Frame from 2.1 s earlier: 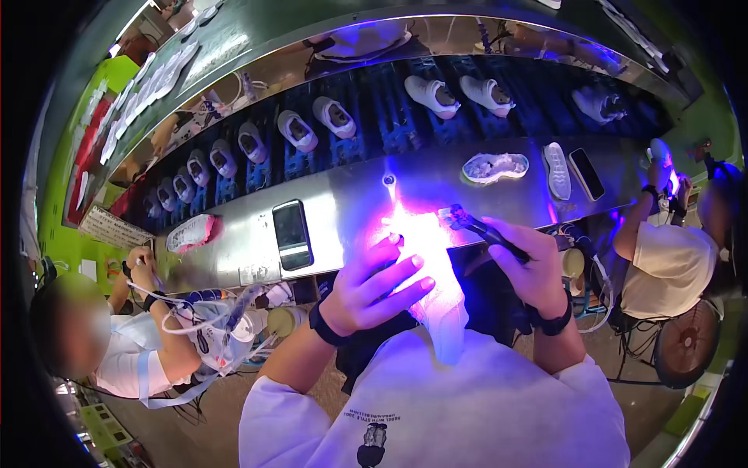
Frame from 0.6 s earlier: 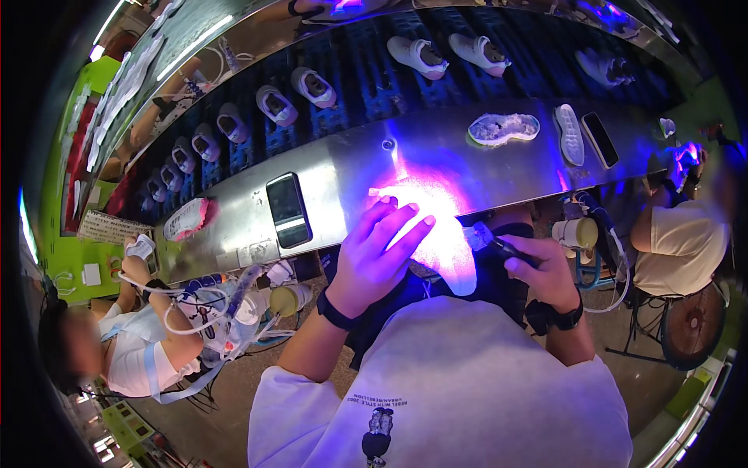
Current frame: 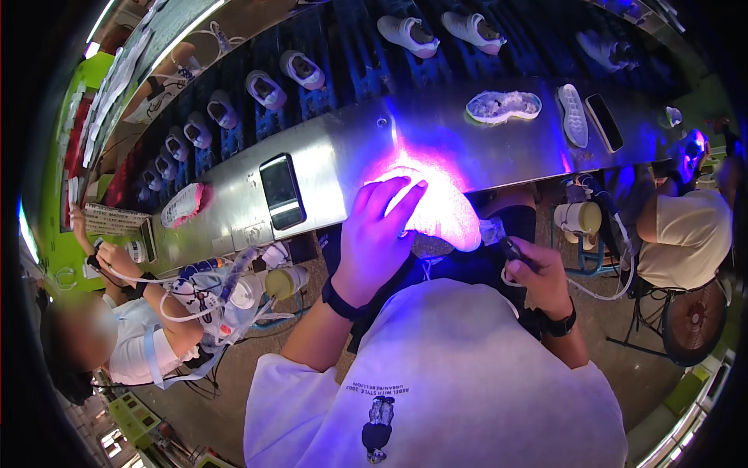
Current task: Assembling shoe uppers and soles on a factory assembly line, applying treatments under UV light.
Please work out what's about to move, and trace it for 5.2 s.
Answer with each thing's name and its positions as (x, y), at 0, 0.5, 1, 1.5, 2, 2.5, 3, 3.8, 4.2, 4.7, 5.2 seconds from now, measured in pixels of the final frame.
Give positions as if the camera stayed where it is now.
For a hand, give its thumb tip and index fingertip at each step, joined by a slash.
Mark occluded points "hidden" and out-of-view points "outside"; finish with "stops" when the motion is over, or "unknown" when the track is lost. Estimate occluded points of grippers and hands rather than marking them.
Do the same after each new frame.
black-handled brush: (510, 246) (498, 226) (499, 205) (504, 185) (497, 211) (498, 214) (518, 210) (484, 181) (499, 193) (517, 188) (545, 196)
white shoe upper on last: (432, 208) (422, 207) (428, 202) (438, 204) (438, 209) (430, 194) (434, 186) (426, 197) (430, 189) (430, 171) (462, 186)
left hand: (404, 228)/(425, 184) (389, 228)/(398, 184) (425, 243)/(416, 192) (442, 245)/(421, 200) (441, 229)/(436, 211) (431, 205)/(426, 181) (431, 176)/(436, 185) (410, 199)/(437, 196) (406, 188)/(446, 190) (432, 191)/(418, 142) (441, 191)/(471, 184)
right hand: (506, 267)/(498, 244) (507, 243)/(500, 212) (501, 223)/(491, 197) (513, 205)/(507, 171) (500, 229)/(491, 204) (511, 229)/(499, 203) (528, 230)/(521, 199) (499, 198)/(483, 171) (502, 204)/(494, 177) (523, 209)/(521, 179) (555, 219)/(555, 185)

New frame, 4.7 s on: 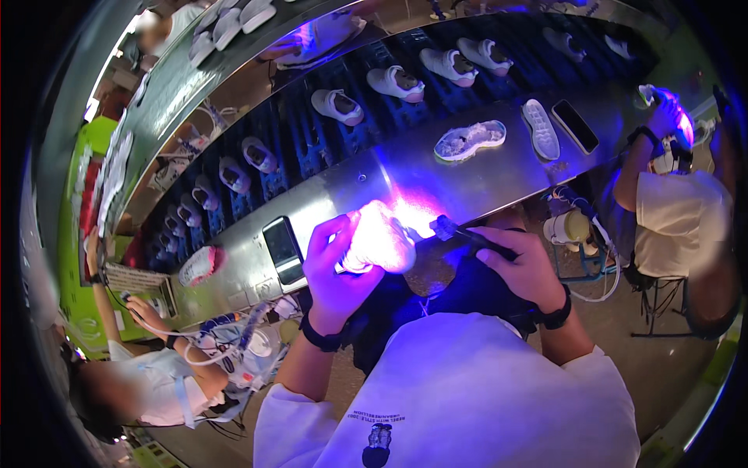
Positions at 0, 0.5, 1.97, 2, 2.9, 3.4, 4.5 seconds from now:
black-handled brush: (470, 236) (490, 246) (516, 179) (520, 179) (498, 190) (491, 206) (508, 233)
white shoe upper on last: (379, 239) (414, 247) (293, 140) stops
white shoe upper on last: (395, 83) (395, 83) (375, 83) (376, 83) (394, 193) (443, 248) (463, 233)
left hand: (383, 257)/(359, 218) (390, 256)/(408, 251) (408, 88)/(391, 69) (417, 88)/(400, 67) (405, 209)/(378, 193) (426, 256)/(425, 232) (441, 250)/(456, 232)
right hand: (479, 256)/(474, 226) (507, 265)/(499, 233) (520, 204)/(517, 189) (523, 203)/(520, 188) (500, 208)/(498, 184) (500, 225)/(492, 197) (519, 247)/(505, 225)

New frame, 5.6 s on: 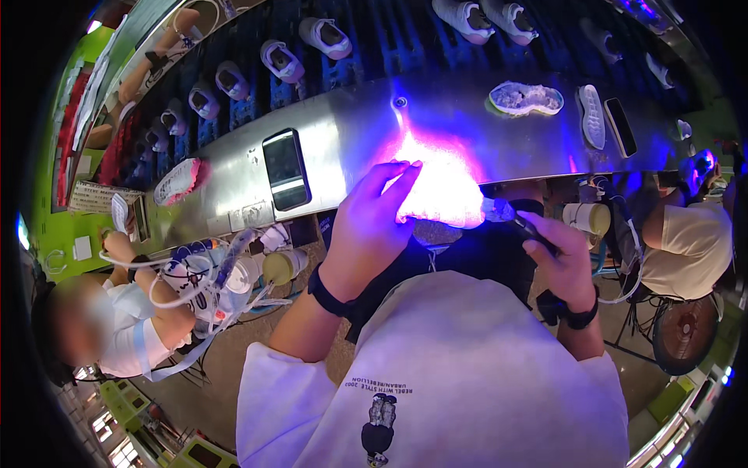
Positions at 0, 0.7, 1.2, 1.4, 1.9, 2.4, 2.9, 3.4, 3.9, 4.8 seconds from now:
black-handled brush: (520, 223) (539, 185) (520, 186) (509, 202) (520, 218) (537, 219) (530, 188) (514, 184) (518, 173) (551, 210)
white shoe upper on last: (439, 193) (475, 195) (463, 195) (451, 194) (462, 187) (470, 168) (443, 179) (435, 190) (476, 181) (457, 185)
left hand: (407, 214)/(420, 165) (462, 240)/(456, 181) (465, 231)/(460, 203) (456, 223)/(452, 201) (457, 202)/(454, 181) (456, 163)/(454, 166) (418, 167)/(433, 174) (417, 192)/(449, 192) (432, 171)/(459, 165) (437, 199)/(464, 193)
right hand: (525, 245)/(522, 212) (543, 210)/(539, 177) (531, 210)/(519, 180) (517, 222)/(506, 193) (532, 237)/(521, 210) (547, 241)/(542, 209) (550, 212)/(540, 175) (529, 204)/(519, 170) (526, 194)/(523, 163) (565, 236)/(570, 193)

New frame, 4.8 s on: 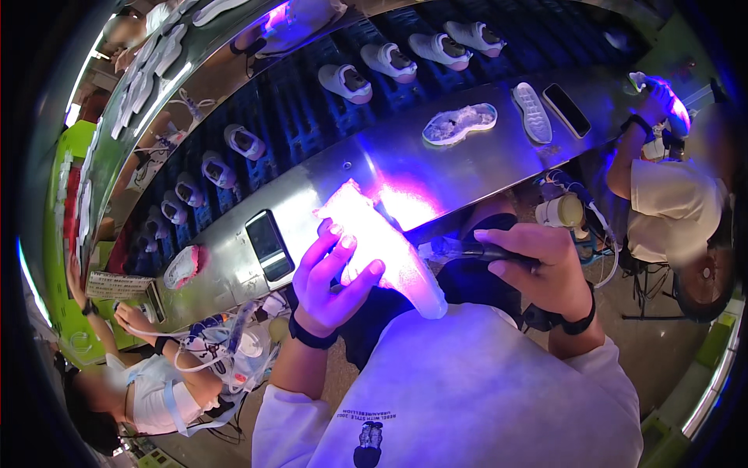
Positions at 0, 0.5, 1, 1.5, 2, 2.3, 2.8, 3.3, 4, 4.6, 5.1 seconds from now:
black-handled brush: (470, 250) (492, 215) (518, 179) (509, 169) (523, 183) (511, 176) (501, 174) (485, 193) (504, 212) (504, 223) (500, 220)
white shoe upper on last: (383, 249) (359, 190) (277, 116) (291, 123) stops
white shoe upper on last: (388, 61) (388, 61) (388, 61) (388, 61) (397, 60) (414, 148) (401, 175) (432, 254) (472, 214) (440, 212) (438, 210)
left hand: (372, 264)/(382, 259) (381, 220)/(358, 179) (299, 100)/(286, 105) (381, 73)/(366, 48) (397, 92)/(395, 81) (382, 181)/(386, 165) (396, 193)/(378, 174) (417, 254)/(427, 238) (441, 243)/(460, 229) (411, 235)/(433, 220) (410, 236)/(428, 204)
right hand: (494, 268)/(482, 230) (500, 234)/(490, 203) (525, 202)/(523, 180) (513, 189)/(514, 170) (524, 204)/(526, 187) (513, 196)/(514, 178) (504, 195)/(499, 173) (497, 212)/(488, 182) (514, 231)/(505, 210) (514, 242)/(502, 222) (509, 236)/(498, 215)

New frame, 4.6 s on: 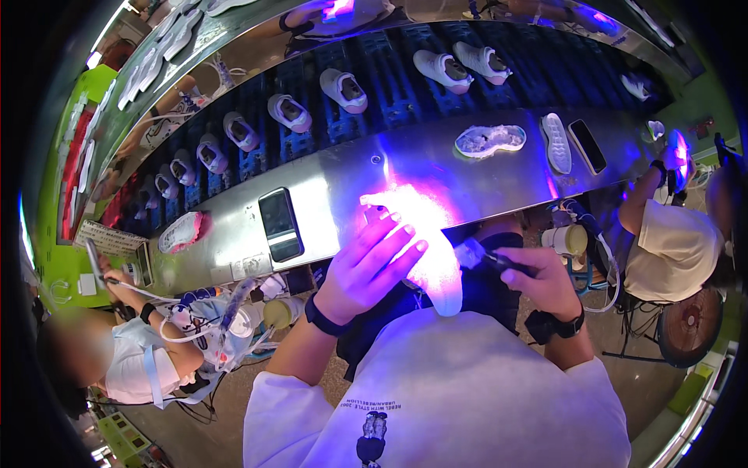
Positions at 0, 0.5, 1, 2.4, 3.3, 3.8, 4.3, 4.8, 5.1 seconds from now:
black-handled brush: (496, 260) (492, 255) (499, 257) (484, 234) (504, 244) (500, 222) (501, 210) (493, 228) (471, 216)
white shoe upper on last: (423, 246) (424, 238) (435, 227) (438, 241) (428, 221) (429, 225) (440, 228) (432, 231) (424, 228)
left hand: (393, 256)/(419, 245) (392, 257)/(417, 227) (406, 248)/(423, 207) (442, 255)/(438, 241) (432, 217)/(424, 207) (408, 207)/(421, 221) (414, 216)/(435, 232) (416, 227)/(448, 237) (398, 216)/(411, 205)
right hand: (502, 282)/(493, 258) (498, 274)/(490, 249) (498, 280)/(494, 257) (491, 250)/(486, 228) (513, 261)/(506, 238) (513, 238)/(503, 211) (517, 225)/(508, 198) (493, 240)/(486, 215) (480, 235)/(472, 210)

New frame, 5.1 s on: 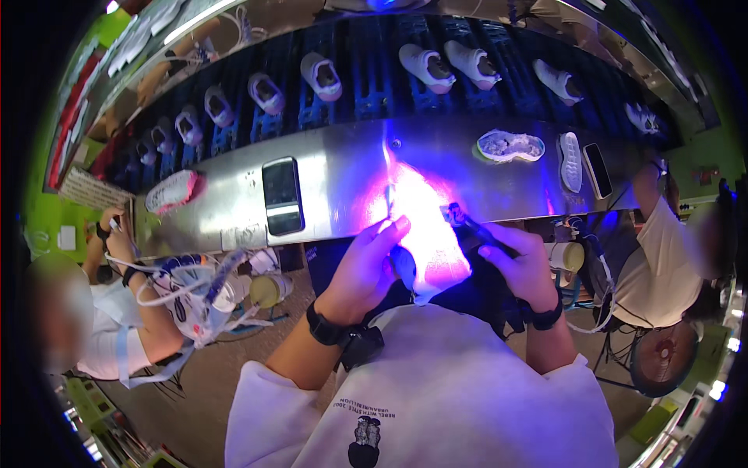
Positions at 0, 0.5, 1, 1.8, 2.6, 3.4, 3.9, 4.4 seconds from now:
black-handled brush: (477, 230) (520, 243) (535, 267) (520, 266) (524, 202) (543, 206) (552, 222) (542, 207)
white shoe upper on last: (425, 236) (429, 235) (454, 246) (450, 230) (402, 145) (338, 74) stops
white shoe upper on last: (472, 64) (472, 64) (472, 64) (472, 64) (472, 64) (472, 64) (457, 52) (453, 168)
left hand: (401, 222)/(415, 209) (415, 250)/(425, 225) (442, 257)/(469, 263) (433, 241)/(460, 241) (385, 168)/(382, 122) (401, 60)/(385, 44) (461, 87)/(457, 59) (424, 208)/(428, 159)
right hand: (483, 252)/(479, 224) (522, 267)/(522, 236) (542, 286)/(548, 258) (527, 285)/(529, 257) (527, 229)/(525, 213) (539, 232)/(540, 216) (547, 247)/(549, 230) (540, 225)/(543, 203)

